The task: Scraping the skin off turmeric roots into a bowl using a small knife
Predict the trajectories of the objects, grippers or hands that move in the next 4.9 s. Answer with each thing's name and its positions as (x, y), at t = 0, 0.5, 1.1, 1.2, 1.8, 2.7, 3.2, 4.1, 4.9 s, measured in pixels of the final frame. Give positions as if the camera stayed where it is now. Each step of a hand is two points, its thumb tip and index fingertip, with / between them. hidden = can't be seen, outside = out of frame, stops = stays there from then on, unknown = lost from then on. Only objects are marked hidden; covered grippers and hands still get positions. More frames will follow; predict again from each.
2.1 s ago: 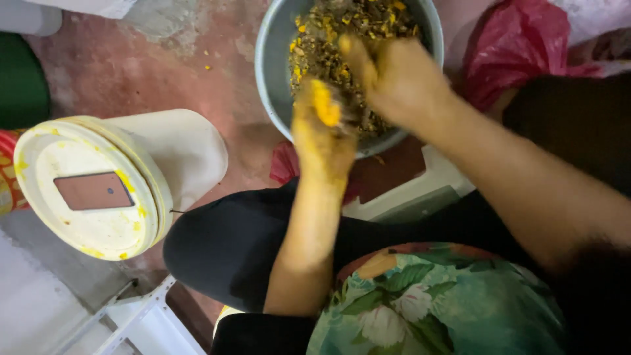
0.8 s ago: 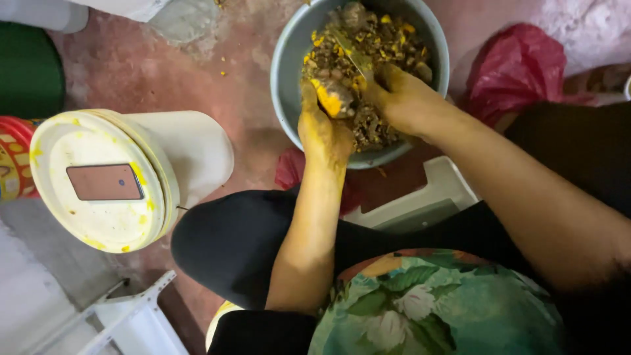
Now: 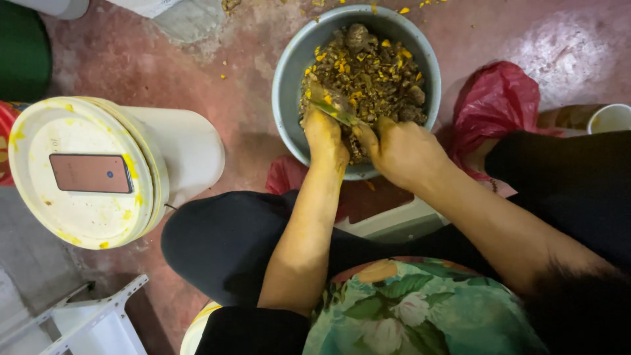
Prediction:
small knife: (333, 111) (380, 79) (336, 117) (339, 119) (362, 98) (371, 99) (332, 123) (365, 97) (336, 114)
partly peeled turmeric root: (333, 104) (378, 131) (339, 108) (340, 108) (336, 112) (331, 119) (332, 101) (342, 98) (339, 92)
left hand: (326, 90)/(342, 91) (364, 108)/(372, 114) (330, 93)/(334, 100) (331, 94)/(333, 102) (330, 98)/(325, 106) (317, 92)/(332, 110) (321, 74)/(335, 78) (328, 86)/(334, 88) (326, 82)/(331, 88)
right hand: (354, 122)/(379, 135) (383, 98)/(398, 112) (361, 136)/(377, 143) (363, 137)/(380, 143) (364, 110)/(386, 128) (384, 120)/(385, 104) (351, 139)/(372, 137) (370, 104)/(388, 114) (351, 130)/(375, 130)

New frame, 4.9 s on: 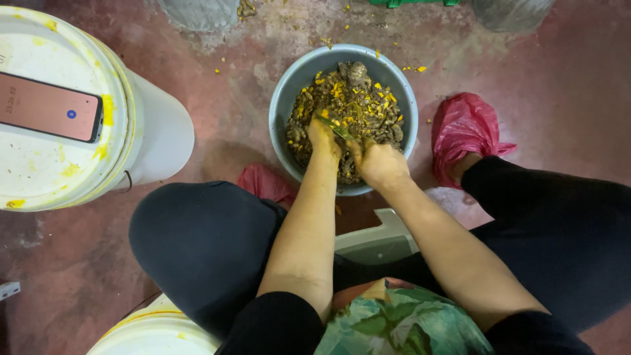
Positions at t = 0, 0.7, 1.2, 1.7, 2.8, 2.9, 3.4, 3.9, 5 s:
small knife: (337, 129) (332, 125) (337, 123) (370, 129) (361, 129) (353, 125) (363, 128) (356, 119) (349, 117)
partly peeled turmeric root: (330, 118) (326, 115) (338, 128) (337, 118) (339, 116) (343, 121) (337, 108) (343, 107) (338, 113)
left hand: (322, 106)/(322, 114) (317, 97)/(325, 107) (333, 119)/(340, 127) (336, 92)/(341, 101) (338, 99)/(343, 108) (338, 100)/(345, 108) (329, 83)/(342, 93) (338, 87)/(348, 97) (332, 104)/(341, 113)
right hand: (351, 144)/(366, 152) (351, 139)/(365, 154) (357, 142)/(361, 144) (384, 136)/(406, 148) (370, 145)/(385, 162) (369, 148)/(380, 167) (378, 144)/(395, 147) (371, 139)/(389, 146) (366, 131)/(380, 143)

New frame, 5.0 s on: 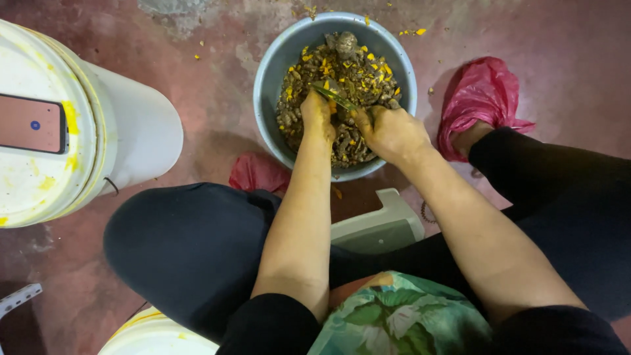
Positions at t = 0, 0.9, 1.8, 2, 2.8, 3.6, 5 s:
small knife: (336, 98) (342, 94) (379, 93) (358, 87) (375, 101) (380, 107) (326, 105)
partly peeled turmeric root: (328, 92) (329, 97) (329, 92) (331, 98) (344, 92) (339, 87) (318, 110)
left hand: (320, 83)/(331, 92) (331, 69)/(340, 83) (327, 76)/(334, 90) (331, 73)/(339, 84) (333, 85)/(336, 93) (324, 70)/(321, 78) (306, 84)/(314, 89)
right hand: (355, 112)/(373, 123) (362, 108)/(369, 120) (383, 112)/(388, 122) (365, 99)/(374, 115) (372, 103)/(381, 115) (391, 130)/(388, 116) (344, 119)/(362, 128)

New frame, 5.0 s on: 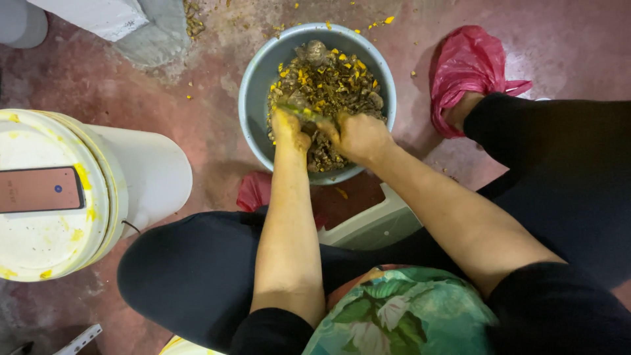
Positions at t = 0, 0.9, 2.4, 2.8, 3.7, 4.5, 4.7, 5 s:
small knife: (304, 114) (296, 107) (287, 94) (339, 100) (307, 107) (329, 111) (340, 101) (297, 108)
partly peeled turmeric root: (305, 119) (304, 112) (304, 108) (311, 115) (309, 109) (317, 127) (312, 108) (299, 104)
left hand: (287, 98)/(297, 101) (296, 93)/(307, 102) (288, 86)/(304, 90) (300, 94)/(307, 103) (297, 103)/(310, 104) (310, 120)/(319, 125) (300, 104)/(307, 112) (286, 85)/(300, 95)
right hand: (321, 123)/(345, 127) (324, 117)/(341, 126) (317, 106)/(333, 112) (344, 105)/(361, 118) (323, 118)/(345, 119) (345, 127)/(358, 133) (345, 108)/(364, 127) (323, 118)/(340, 124)

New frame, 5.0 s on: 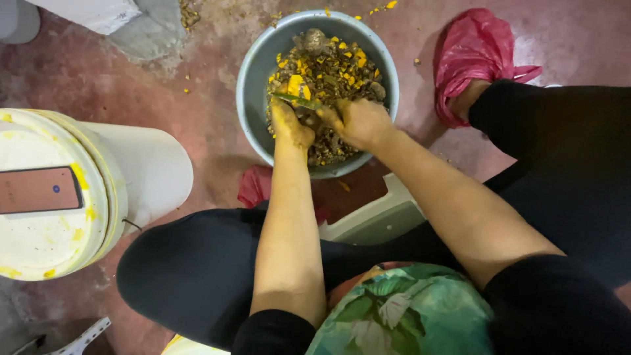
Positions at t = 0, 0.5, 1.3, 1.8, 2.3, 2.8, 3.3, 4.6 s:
small knife: (299, 102) (358, 82) (305, 96) (308, 83) (306, 88) (289, 86) (322, 66) (349, 79)
partly peeled turmeric root: (300, 97) (333, 106) (308, 107) (298, 94) (301, 102) (295, 85) (311, 88) (297, 96)
left hand: (286, 77)/(301, 87) (309, 94)/(327, 104) (293, 93)/(313, 102) (278, 73)/(297, 90) (280, 74)/(305, 89) (275, 74)/(292, 84) (292, 74)/(308, 81) (306, 90)/(318, 96)
right hand: (325, 112)/(344, 117) (360, 94)/(372, 101) (332, 120)/(346, 123) (325, 93)/(336, 101) (329, 93)/(346, 106) (318, 99)/(330, 107) (337, 94)/(351, 108) (345, 90)/(360, 101)

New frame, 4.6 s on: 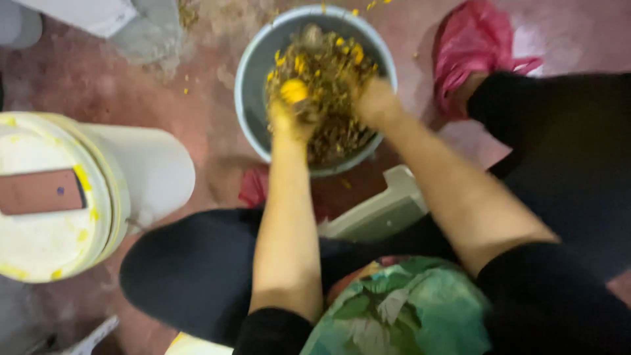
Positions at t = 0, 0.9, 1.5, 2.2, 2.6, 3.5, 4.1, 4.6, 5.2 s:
small knife: (347, 77) (338, 96) (295, 107) (343, 81) (323, 63) (307, 101) (320, 92) (299, 107) (299, 106)
partly peeled turmeric root: (296, 96) (334, 121) (300, 105) (295, 94) (309, 96) (305, 108) (300, 108) stops
left hand: (304, 89)/(317, 95) (324, 113)/(328, 112) (288, 96)/(302, 96) (277, 75)/(290, 83) (296, 87)/(301, 82) (290, 94)/(293, 96) (281, 90)/(290, 102) (284, 93)/(292, 98) (278, 92)/(282, 99)
right hand: (343, 87)/(358, 99) (345, 103)/(360, 114) (315, 112)/(335, 123) (355, 113)/(353, 102) (332, 98)/(343, 100) (325, 108)/(344, 120) (327, 100)/(342, 117) (323, 115)/(342, 125) (321, 113)/(341, 124)

